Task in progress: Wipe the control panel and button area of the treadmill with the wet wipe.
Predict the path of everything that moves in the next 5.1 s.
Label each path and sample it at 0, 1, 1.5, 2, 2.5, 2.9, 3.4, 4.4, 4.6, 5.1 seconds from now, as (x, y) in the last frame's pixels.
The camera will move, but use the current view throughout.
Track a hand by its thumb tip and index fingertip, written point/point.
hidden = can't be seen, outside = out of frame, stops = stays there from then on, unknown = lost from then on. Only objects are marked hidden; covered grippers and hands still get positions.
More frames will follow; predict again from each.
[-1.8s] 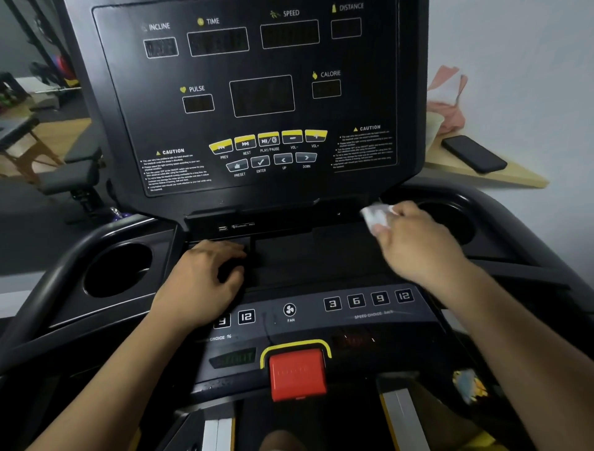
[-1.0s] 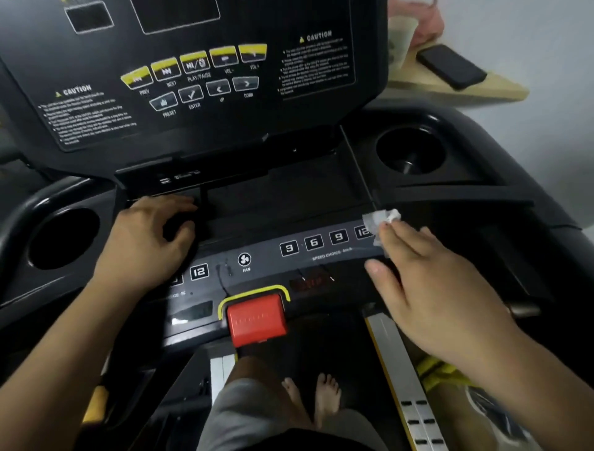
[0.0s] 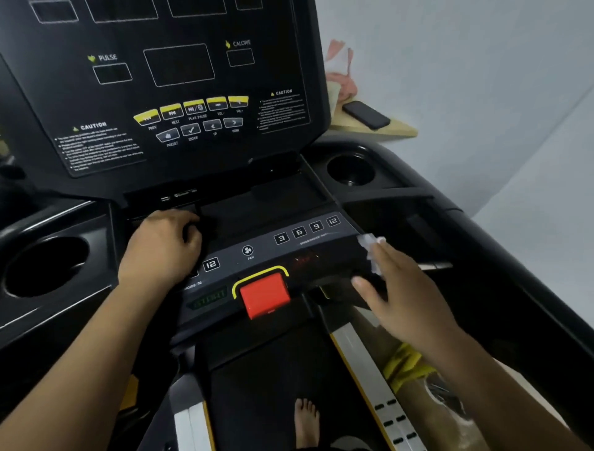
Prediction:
white wet wipe: (371, 248) (316, 236) (351, 220) (358, 231) (398, 277) (346, 207) (312, 217) (217, 284) (231, 237) (163, 298)
left hand: (190, 227)/(196, 217) (196, 227)/(200, 225) (195, 229)/(196, 232) (194, 231)/(197, 224) (192, 232)/(198, 227) (192, 230)/(199, 226) (194, 230)/(197, 225) (154, 216)/(165, 219) (104, 247)/(128, 242) (59, 249)/(114, 242)
right hand: (356, 279)/(368, 240) (292, 267)/(309, 234) (329, 244)/(340, 222) (351, 265)/(353, 226) (378, 277)/(376, 246) (323, 232)/(338, 203) (301, 251)/(304, 216) (221, 326)/(212, 282) (218, 283)/(226, 236) (171, 337)/(154, 287)

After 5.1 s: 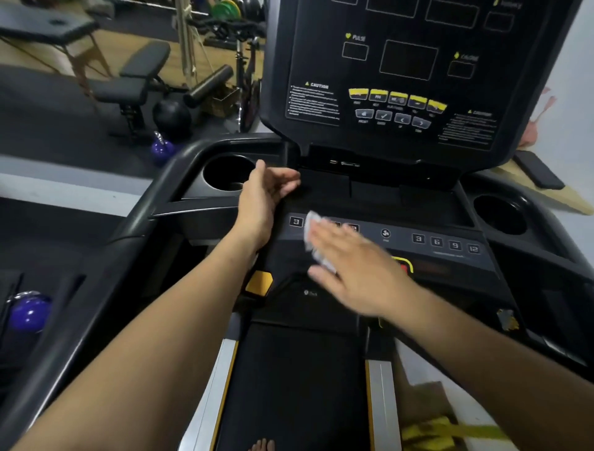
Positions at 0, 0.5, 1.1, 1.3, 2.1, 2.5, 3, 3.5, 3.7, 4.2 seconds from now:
white wet wipe: (314, 232) (282, 269) (261, 240) (284, 210) (271, 240) (264, 257) (256, 228) (273, 231) (259, 270) (263, 275)
left hand: (262, 163)/(296, 176) (256, 162)/(296, 176) (217, 215)/(241, 221) (219, 217)/(241, 223) (222, 219)/(243, 235) (227, 220)/(244, 238) (232, 221)/(243, 244) (234, 221)/(245, 246) stops
right hand: (308, 264)/(308, 222) (300, 309)/(285, 266) (272, 275)/(259, 238) (279, 239)/(281, 203) (252, 313)/(244, 281) (225, 306)/(246, 290) (254, 287)/(257, 250) (268, 274)/(274, 230) (259, 327)/(261, 276) (268, 310)/(268, 263)

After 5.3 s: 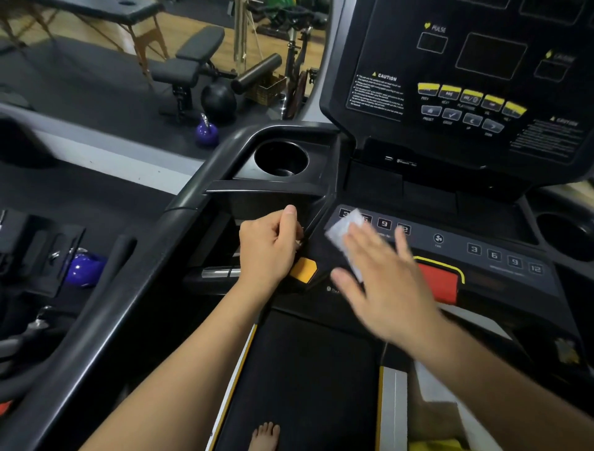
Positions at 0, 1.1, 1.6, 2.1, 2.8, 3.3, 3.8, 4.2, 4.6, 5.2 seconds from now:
white wet wipe: (344, 232) (348, 239) (350, 235) (346, 235) (378, 214) (375, 231) (372, 237) (365, 227) (354, 245) (365, 221)
left hand: (287, 205)/(301, 237) (310, 223)/(306, 235) (324, 233)/(324, 225) (318, 206)/(327, 202) (399, 225)/(379, 200) (359, 200)/(370, 202) (361, 228)/(358, 223) (321, 201)/(333, 203) (317, 229)/(320, 221) (294, 232)/(315, 218)
right hand: (333, 269)/(344, 230) (350, 262)/(348, 224) (364, 212)/(353, 218) (376, 212)/(365, 218) (404, 190)/(405, 179) (382, 199)/(380, 196) (391, 205)/(380, 201) (401, 203)/(393, 200) (386, 209)/(386, 198) (344, 255)/(345, 214)

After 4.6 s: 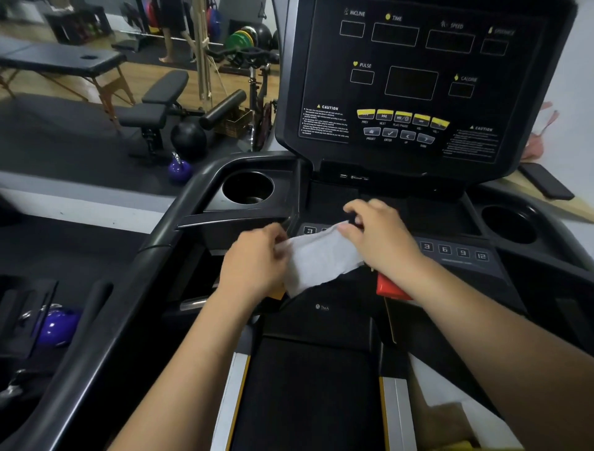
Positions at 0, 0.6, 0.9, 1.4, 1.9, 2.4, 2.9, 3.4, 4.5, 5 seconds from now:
white wet wipe: (320, 259) (327, 235) (299, 261) (304, 270) (319, 240) (311, 236) (303, 259) (308, 256) (304, 268) (304, 265)
left hand: (284, 248)/(286, 241) (264, 254)/(281, 239) (253, 248)/(252, 229) (250, 256)/(262, 235) (252, 258)/(266, 239) (253, 254)/(269, 241) (248, 252)/(261, 243) (246, 262)/(253, 243) (256, 260)/(269, 250) (249, 255)/(265, 246)
right hand: (343, 222)/(343, 212) (312, 268)/(309, 231) (274, 327)/(274, 284) (297, 331)/(280, 285) (311, 263)/(301, 223) (291, 264)/(285, 224) (270, 285)/(266, 242) (264, 230)/(260, 201) (292, 272)/(305, 275) (299, 273)/(303, 268)

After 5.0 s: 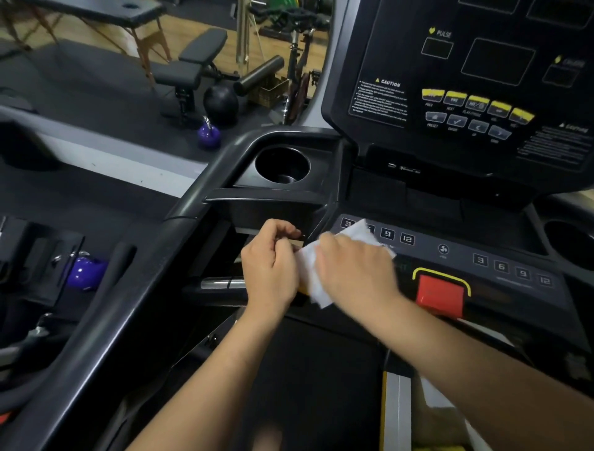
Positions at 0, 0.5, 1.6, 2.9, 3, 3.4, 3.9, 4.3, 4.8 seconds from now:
white wet wipe: (336, 260) (347, 255) (351, 242) (320, 244) (325, 242) (340, 255) (347, 255) (348, 265) (357, 235)
left hand: (279, 242)/(297, 234) (275, 239)/(293, 232) (275, 233)/(293, 231) (273, 233)/(285, 230) (275, 232)/(287, 231) (279, 232)/(291, 231) (280, 233)/(292, 233) (280, 233)/(294, 233) (291, 241)/(314, 239)
right hand: (329, 268)/(335, 263) (344, 251)/(348, 255) (325, 250)/(345, 209) (294, 286)/(289, 261) (302, 279)/(297, 243) (322, 263)/(330, 227) (328, 274)/(330, 237) (333, 272)/(337, 234) (344, 230)/(363, 194)

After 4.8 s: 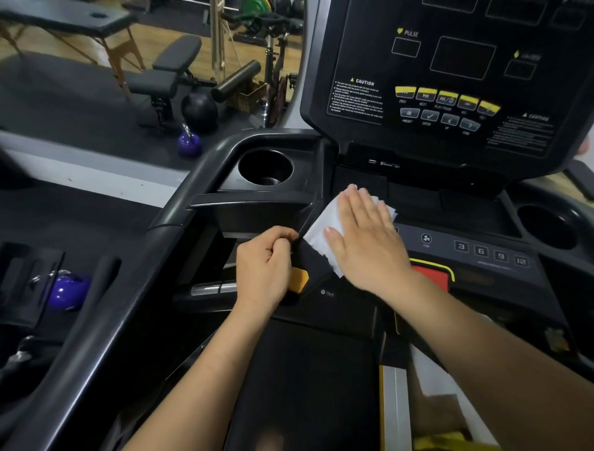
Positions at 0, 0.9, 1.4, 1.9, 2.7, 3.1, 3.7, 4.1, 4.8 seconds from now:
white wet wipe: (343, 231) (320, 236) (356, 247) (339, 281) (359, 235) (363, 245) (494, 277) (366, 246) (333, 252)
left hand: (279, 241)/(302, 237) (275, 249)/(301, 242) (275, 246)/(299, 241) (273, 247)/(298, 241) (278, 248)/(298, 248) (277, 250)/(297, 248) (307, 242)/(314, 233) (284, 234)/(300, 228) (270, 235)/(291, 231)
right hand: (330, 226)/(346, 191) (297, 267)/(302, 223) (336, 259)/(352, 217) (324, 308)/(329, 260) (338, 235)/(354, 198) (352, 255)/(367, 214) (483, 278)/(509, 246) (341, 259)/(357, 217) (324, 260)/(317, 220)

